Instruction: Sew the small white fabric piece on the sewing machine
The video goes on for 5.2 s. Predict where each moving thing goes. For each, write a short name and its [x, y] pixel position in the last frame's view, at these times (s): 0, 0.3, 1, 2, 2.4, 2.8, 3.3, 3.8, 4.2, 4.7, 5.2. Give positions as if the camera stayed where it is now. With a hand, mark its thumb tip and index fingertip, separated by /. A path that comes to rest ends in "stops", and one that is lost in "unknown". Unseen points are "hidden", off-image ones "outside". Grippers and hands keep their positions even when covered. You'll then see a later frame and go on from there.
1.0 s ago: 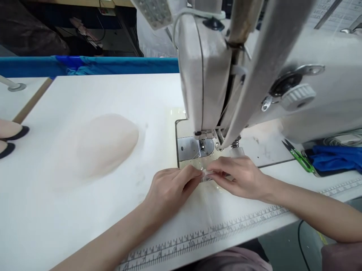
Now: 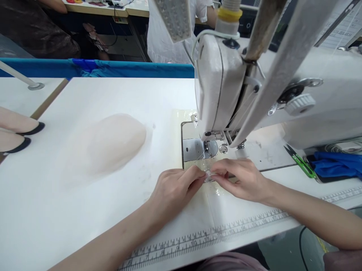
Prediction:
small sheer white fabric piece: [209, 180] [209, 180] [208, 180] [210, 186] [211, 174] [212, 175] [211, 170] [213, 168] [212, 165] [212, 176] [214, 167]
left hand: [203, 174]/[200, 180] [203, 175]/[200, 181] [203, 175]/[200, 181] [209, 181]/[206, 188] [209, 174]/[214, 167] [208, 175]/[215, 165] [208, 170]/[212, 158] [207, 169]/[211, 158] [207, 166]/[211, 154] [209, 192]/[209, 180] [208, 171]/[209, 161]
right hand: [215, 177]/[211, 175] [215, 176]/[212, 174] [216, 176]/[210, 174] [216, 181]/[215, 183] [211, 158]/[211, 161] [217, 164]/[213, 158] [215, 161]/[216, 155] [215, 160]/[220, 160] [215, 158]/[215, 151] [229, 195]/[228, 190] [226, 171]/[225, 172]

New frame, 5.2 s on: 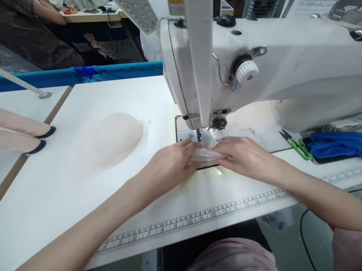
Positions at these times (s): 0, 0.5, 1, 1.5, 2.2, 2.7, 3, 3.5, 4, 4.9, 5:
small sheer white fabric piece: [205, 154] [204, 152] [202, 156] [202, 150] [202, 142] [203, 148] [203, 149] [202, 143] [199, 143] [199, 139] [199, 139]
left hand: [199, 158]/[201, 150] [199, 152]/[197, 167] [193, 172]/[206, 161] [194, 159]/[205, 149] [195, 146]/[200, 147] [198, 155]/[201, 155] [195, 161]/[204, 153] [195, 153]/[203, 146] [195, 156]/[202, 148] [195, 152]/[200, 143] [194, 152]/[201, 142]
right hand: [216, 157]/[215, 158] [216, 150]/[209, 153] [216, 158]/[214, 166] [216, 148]/[209, 154] [209, 141]/[207, 142] [210, 149]/[205, 151] [214, 151]/[207, 155] [210, 145]/[205, 148] [209, 150]/[205, 149] [206, 147]/[206, 146] [207, 147]/[206, 146]

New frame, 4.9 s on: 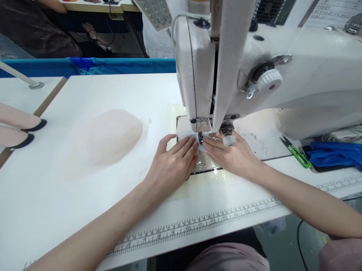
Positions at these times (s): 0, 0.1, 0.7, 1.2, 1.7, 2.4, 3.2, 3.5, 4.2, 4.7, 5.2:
small sheer white fabric piece: [201, 142] [201, 142] [202, 153] [204, 155] [204, 152] [204, 151] [203, 156] [203, 155] [203, 150] [203, 149] [202, 146]
left hand: [196, 155]/[202, 146] [196, 155]/[203, 145] [192, 156]/[196, 153] [198, 160]/[203, 152] [204, 166]/[205, 150] [204, 169]/[205, 152] [197, 170]/[204, 157] [198, 171]/[205, 158] [196, 164]/[205, 151] [197, 164]/[205, 154] [199, 163]/[202, 151]
right hand: [209, 150]/[208, 149] [209, 150]/[207, 149] [219, 151]/[208, 159] [211, 153]/[212, 155] [211, 152]/[212, 151] [212, 153]/[208, 151] [212, 163]/[209, 167] [211, 163]/[210, 168] [213, 156]/[207, 160] [211, 157]/[205, 156] [208, 157]/[205, 153]

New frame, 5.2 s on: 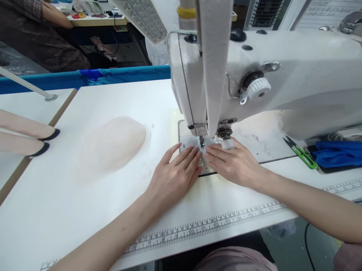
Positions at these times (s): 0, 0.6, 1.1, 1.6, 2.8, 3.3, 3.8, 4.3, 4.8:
small sheer white fabric piece: [203, 149] [201, 146] [204, 146] [207, 188] [204, 181] stops
left hand: [200, 166]/[203, 154] [200, 162]/[201, 150] [200, 158]/[199, 142] [207, 191]/[207, 184] [206, 174]/[199, 172] [196, 169]/[197, 172] [196, 170]/[195, 173] [196, 170]/[196, 174] [197, 171]/[199, 171]
right hand: [209, 160]/[206, 156] [210, 155]/[210, 153] [213, 151]/[214, 151] [209, 180]/[201, 182] [202, 174]/[208, 175] [212, 170]/[208, 169] stops

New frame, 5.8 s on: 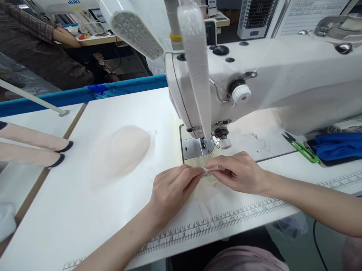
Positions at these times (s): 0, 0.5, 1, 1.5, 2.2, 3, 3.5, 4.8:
small sheer white fabric piece: [208, 178] [206, 179] [209, 177] [209, 179] [210, 181] [210, 186] [215, 186] [208, 159]
left hand: [200, 172]/[201, 174] [200, 171]/[199, 177] [200, 171]/[203, 175] [201, 173]/[203, 176] [202, 175]/[204, 177] [203, 175]/[203, 177] [213, 184]/[211, 191] [205, 168]/[209, 156]
right hand: [213, 169]/[208, 169] [213, 171]/[206, 170] [213, 171]/[204, 167] [214, 173]/[210, 173] [214, 173]/[210, 174] [219, 179]/[214, 180] [215, 180]/[215, 182] [212, 155]/[212, 152]

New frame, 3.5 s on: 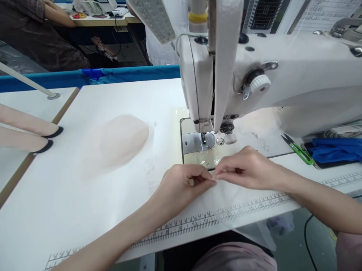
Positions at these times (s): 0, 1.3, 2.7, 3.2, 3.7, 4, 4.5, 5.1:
small sheer white fabric piece: [215, 181] [208, 155] [210, 156] [210, 145] [209, 154] [207, 151] [206, 149] [205, 147]
left hand: [212, 179]/[211, 186] [205, 163]/[210, 152] [203, 164]/[210, 152] [205, 143]/[207, 149] [204, 161]/[210, 156] [203, 168]/[209, 155] [202, 162]/[208, 149] [201, 163]/[209, 153]
right hand: [216, 175]/[216, 177] [213, 151]/[211, 148] [221, 158]/[222, 163] [215, 146]/[215, 148] [214, 155]/[214, 158] [217, 155]/[212, 158] [216, 151]/[211, 152] [212, 158]/[207, 152]

